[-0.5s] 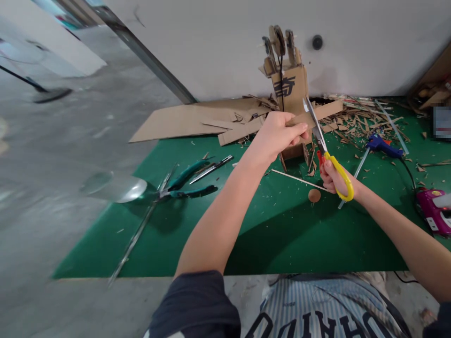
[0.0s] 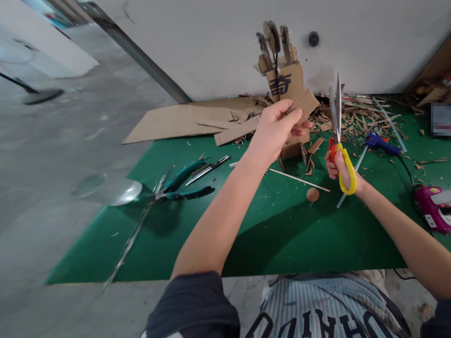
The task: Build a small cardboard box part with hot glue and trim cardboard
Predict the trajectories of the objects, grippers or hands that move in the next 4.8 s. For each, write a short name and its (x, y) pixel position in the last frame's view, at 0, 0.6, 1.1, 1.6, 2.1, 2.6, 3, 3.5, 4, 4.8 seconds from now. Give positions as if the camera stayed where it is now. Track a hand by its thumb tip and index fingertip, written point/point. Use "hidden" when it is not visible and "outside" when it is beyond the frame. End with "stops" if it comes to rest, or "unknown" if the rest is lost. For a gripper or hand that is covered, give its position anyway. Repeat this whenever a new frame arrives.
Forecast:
scissors with yellow and red handles: (326, 150) (328, 150) (332, 148) (333, 148) (332, 148) (337, 145) (332, 148) stops
small brown cardboard strip: (304, 106) (305, 106) (314, 109) (317, 116) (315, 117) (308, 113) (311, 113) (312, 116) stops
left hand: (302, 111)/(304, 114) (307, 112)/(300, 99) (310, 116)/(306, 112) (317, 121)/(313, 128) (316, 123)/(308, 131) (309, 117)/(306, 121) (315, 120)/(310, 123) (315, 128)/(315, 126) (316, 121)/(315, 129) (316, 122)/(313, 131)

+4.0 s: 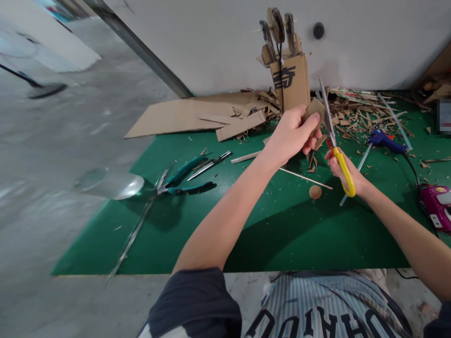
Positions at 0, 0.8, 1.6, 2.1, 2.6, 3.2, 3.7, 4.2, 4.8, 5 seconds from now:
left hand: (320, 116)/(319, 124) (320, 117)/(317, 126) (320, 114)/(315, 122) (322, 115)/(317, 125) (319, 119)/(310, 124) (319, 119)/(310, 121) (325, 118)/(318, 125) (320, 120)/(311, 125) (318, 120)/(308, 123) (321, 119)/(311, 126)

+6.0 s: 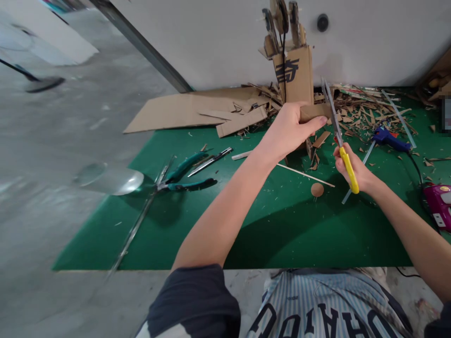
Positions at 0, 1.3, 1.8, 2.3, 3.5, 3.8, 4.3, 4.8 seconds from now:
small brown cardboard strip: (316, 112) (314, 109) (317, 108) (315, 112) (310, 112) (310, 111) (313, 99) (318, 106)
left hand: (326, 121)/(317, 124) (325, 117)/(315, 122) (326, 116)/(318, 125) (325, 124)/(316, 130) (318, 126)/(306, 131) (320, 122)/(309, 126) (320, 105)/(313, 115) (329, 113)/(326, 120)

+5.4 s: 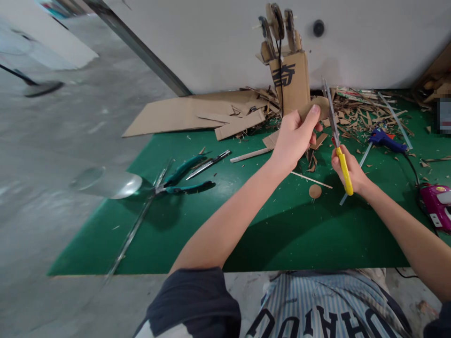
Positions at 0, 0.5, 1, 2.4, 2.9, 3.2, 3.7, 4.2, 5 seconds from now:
scissors with yellow and red handles: (338, 145) (339, 143) (338, 143) (352, 141) (357, 138) (355, 140) (344, 143) (334, 148) (338, 148)
small brown cardboard strip: (318, 108) (319, 110) (316, 110) (324, 150) (331, 137) (330, 137) (322, 100) (314, 88) (323, 101)
left hand: (320, 104)/(322, 120) (326, 107)/(323, 130) (325, 109)/(317, 131) (326, 157)/(310, 164) (334, 145)/(313, 146) (336, 144)/(312, 146) (321, 110)/(308, 108) (316, 99)/(311, 99) (321, 114)/(315, 117)
right hand: (326, 158)/(334, 159) (331, 155)/(334, 159) (328, 156)/(336, 159) (334, 154)/(337, 154) (336, 157)/(338, 157) (341, 146)/(336, 156) (336, 150)/(324, 158) (327, 160)/(323, 161) (327, 156)/(325, 161)

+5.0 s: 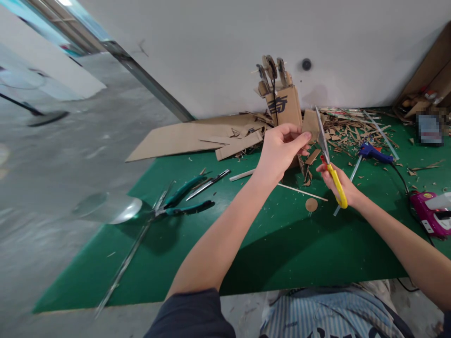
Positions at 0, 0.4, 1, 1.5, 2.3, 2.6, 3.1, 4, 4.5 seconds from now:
left hand: (311, 135)/(306, 138) (312, 136)/(307, 140) (307, 132)/(301, 134) (309, 130)/(304, 129) (313, 134)/(308, 137) (313, 136)/(310, 138) (315, 134)/(308, 138) (314, 136)/(309, 142) (308, 131)/(302, 131)
right hand: (319, 171)/(319, 175) (319, 171)/(327, 178) (320, 169)/(333, 180) (323, 171)/(320, 173) (323, 175)/(321, 175) (323, 174)/(322, 175) (320, 172)/(328, 178) (319, 171)/(332, 181) (318, 173)/(324, 174)

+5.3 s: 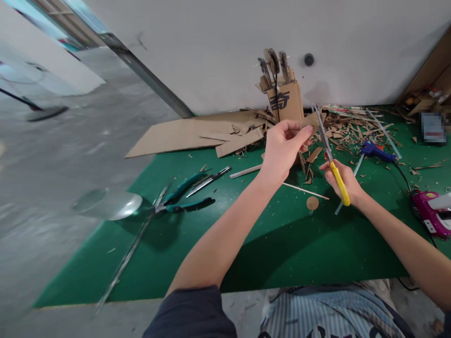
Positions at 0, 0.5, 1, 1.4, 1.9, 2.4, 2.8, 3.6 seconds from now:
left hand: (313, 127)/(306, 132) (317, 130)/(309, 138) (307, 127)/(305, 128) (316, 129)/(312, 132) (318, 131)/(315, 136) (313, 130)/(311, 133) (311, 127)/(311, 125) (316, 129)/(316, 133)
right hand: (319, 173)/(323, 172) (321, 169)/(330, 176) (326, 166)/(327, 177) (321, 173)/(321, 171) (323, 169)/(327, 175) (326, 163)/(332, 178) (320, 174)/(324, 175) (319, 172)/(329, 178)

